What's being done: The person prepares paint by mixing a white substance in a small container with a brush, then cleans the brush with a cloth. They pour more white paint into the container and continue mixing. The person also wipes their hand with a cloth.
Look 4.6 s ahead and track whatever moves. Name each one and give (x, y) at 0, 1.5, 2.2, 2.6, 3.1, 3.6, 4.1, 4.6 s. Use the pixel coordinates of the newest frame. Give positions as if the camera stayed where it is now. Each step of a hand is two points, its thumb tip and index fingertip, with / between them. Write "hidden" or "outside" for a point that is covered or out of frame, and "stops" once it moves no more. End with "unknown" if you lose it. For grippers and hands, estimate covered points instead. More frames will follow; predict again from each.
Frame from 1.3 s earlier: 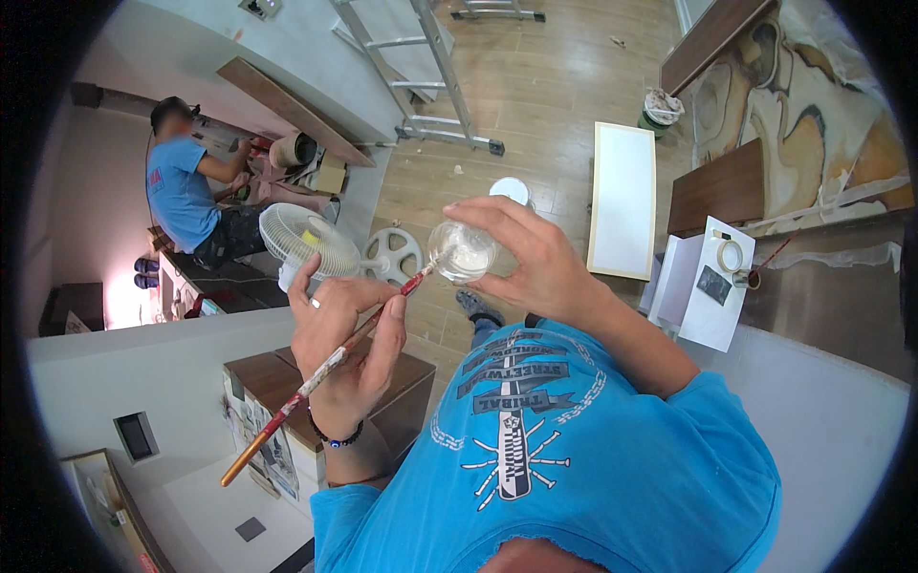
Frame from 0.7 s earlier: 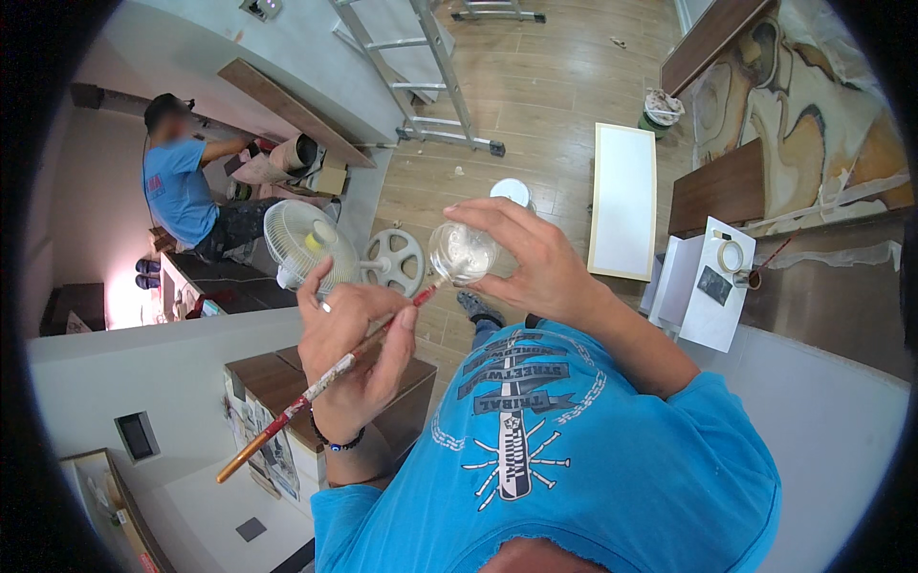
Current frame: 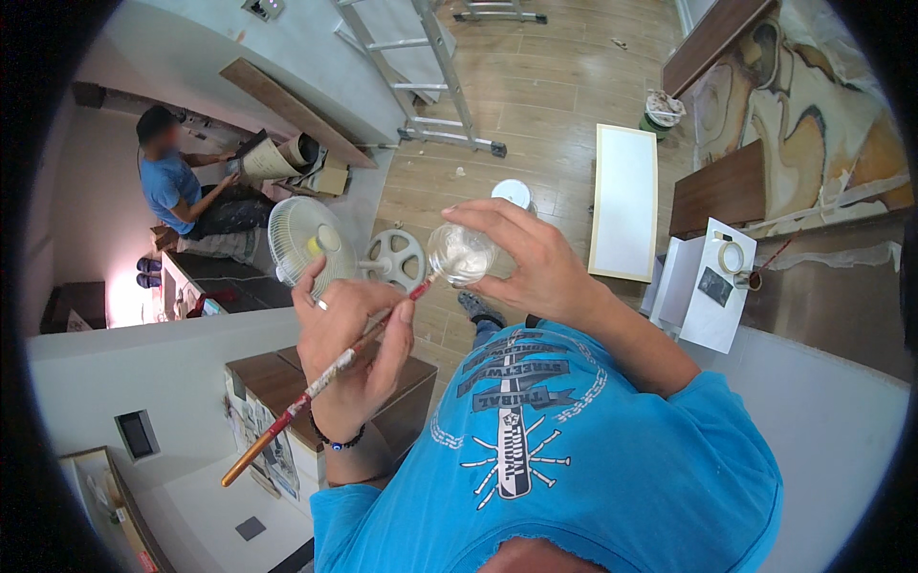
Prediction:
long red paintbrush: (339, 365) (351, 328) (351, 345) (369, 347) (388, 362) (403, 394) (390, 423) (385, 426)
small clear cup of white paint: (462, 252) (489, 226) (495, 224) (503, 229) (530, 233) (534, 256) (526, 288) (520, 296)
left hand: (403, 306)/(401, 309) (391, 307)/(383, 294) (382, 331)/(380, 318) (404, 330)/(407, 320) (427, 340)/(434, 331) (444, 369)/(451, 358) (435, 397)/(438, 390) (429, 410)/(429, 398)
right hand: (469, 284)/(446, 213) (486, 264)/(478, 183) (494, 262)/(483, 181) (502, 266)/(496, 184) (518, 271)/(518, 190) (527, 291)/(521, 215) (516, 320)/(510, 249) (510, 325)/(509, 258)

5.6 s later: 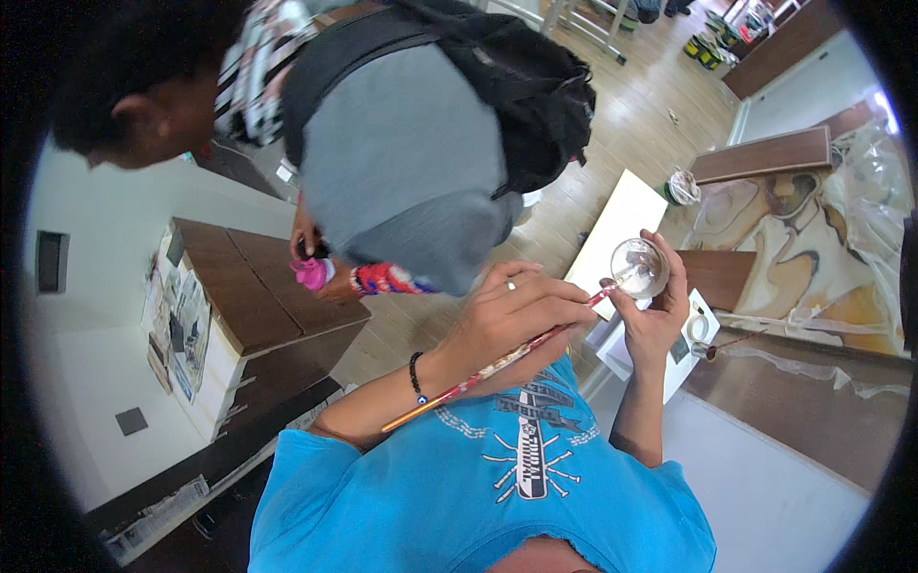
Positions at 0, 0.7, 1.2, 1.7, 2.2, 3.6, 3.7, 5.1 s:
long red paintbrush: (514, 355) (570, 216) (607, 126) (584, 48) (567, 24) (662, 59) (661, 54) outside
small clear cup of white paint: (640, 268) (646, 151) (656, 101) (658, 60) (651, 47) (720, 151) (721, 147) (734, 28)
left hand: (567, 330)/(586, 316) (617, 182)/(630, 159) (642, 108)/(644, 99) (619, 38)/(622, 34) (605, 19)/(612, 13) (684, 90)/(698, 91) (683, 83)/(696, 84) outside
right hand: (608, 288)/(651, 236) (623, 171)/(645, 123) (641, 114)/(657, 77) (643, 65)/(662, 43) (630, 50)/(661, 35) (698, 145)/(735, 147) (699, 140)/(736, 142) (723, 26)/(742, 26)

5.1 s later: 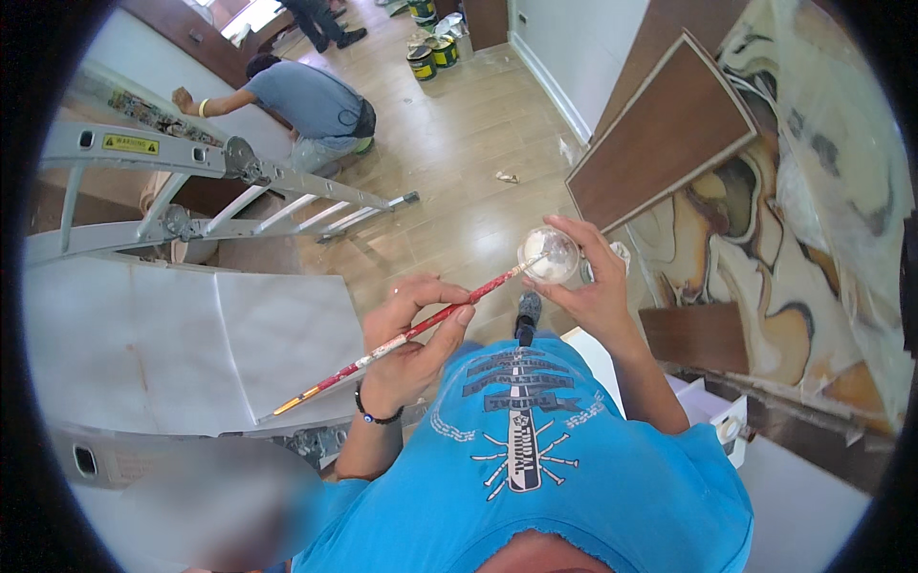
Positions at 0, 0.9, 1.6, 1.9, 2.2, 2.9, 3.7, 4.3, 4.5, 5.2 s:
long red paintbrush: (416, 331) (386, 7) outside outside outside outside outside stops
small clear cup of white paint: (548, 255) (463, 10) outside outside outside outside outside stops
left hand: (467, 309)/(461, 294) outside outside outside outside outside outside stops
right hand: (531, 279)/(551, 216) (454, 23)/outside outside outside outside outside outside stops

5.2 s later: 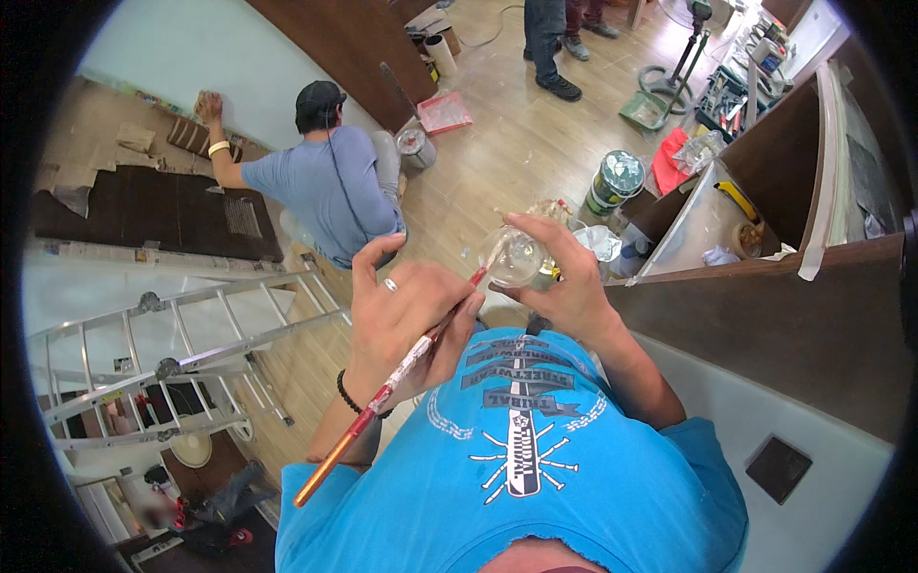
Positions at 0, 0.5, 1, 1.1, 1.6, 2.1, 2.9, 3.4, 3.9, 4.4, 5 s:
small clear cup of white paint: (512, 256) (515, 254) (517, 254) (518, 254) (520, 255) (523, 252) (521, 253) (523, 253) (525, 249) stops
left hand: (470, 294)/(468, 294) (487, 298)/(486, 296) (473, 300)/(471, 302) (473, 300)/(470, 303) (479, 303)/(476, 308) (476, 299)/(478, 303) (490, 292)/(490, 290) (487, 294)/(490, 293) (478, 283)/(476, 286) (475, 290)/(475, 296) (486, 290)/(483, 292)
right hand: (504, 288)/(509, 218) (503, 285)/(514, 214) (507, 280)/(515, 213) (508, 280)/(516, 213) (511, 283)/(518, 216) (513, 279)/(520, 214) (513, 280)/(518, 213) (513, 281)/(519, 212) (516, 274)/(521, 208) (515, 271)/(520, 208) (520, 268)/(527, 203)

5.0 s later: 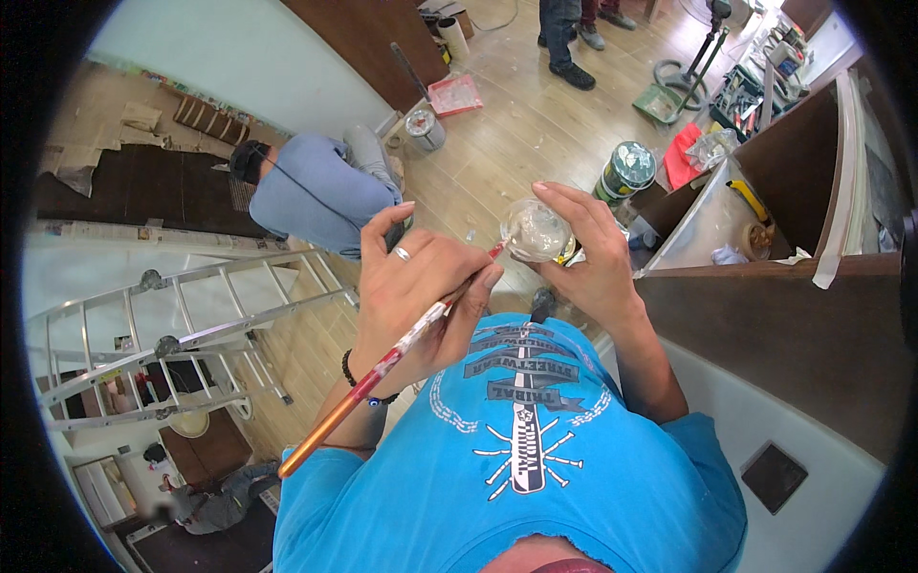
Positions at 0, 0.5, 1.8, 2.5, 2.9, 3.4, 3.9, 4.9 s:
long red paintbrush: (409, 340) (411, 336) (397, 326) (394, 317) (379, 306) (404, 335) (401, 324) (385, 317)
left hand: (489, 275)/(485, 277) (495, 272)/(491, 271) (488, 266)/(486, 267) (493, 265)/(490, 264) (479, 250)/(479, 249) (499, 279)/(498, 275) (491, 276)/(491, 275) (482, 268)/(482, 269)

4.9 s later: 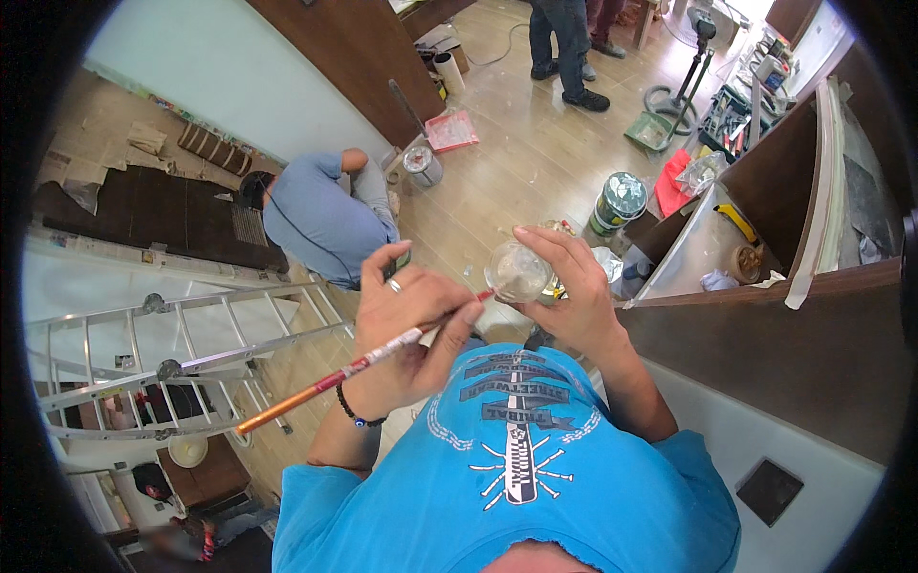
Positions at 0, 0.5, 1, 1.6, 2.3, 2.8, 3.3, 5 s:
long red paintbrush: (382, 352) (361, 311) (357, 318) (370, 326) (359, 326) (348, 308) (362, 284) (404, 254)
small clear cup of white paint: (518, 269) (528, 255) (528, 253) (528, 249) (524, 250) (527, 250) (519, 249) (558, 274)
left hand: (469, 309)/(470, 309) (418, 297)/(416, 285) (399, 308)/(391, 298) (411, 317)/(412, 304) (406, 312)/(404, 296) (382, 299)/(375, 282) (375, 271)/(381, 270) (410, 250)/(420, 247)
right hand: (511, 297)/(517, 232) (514, 283)/(533, 216) unknown

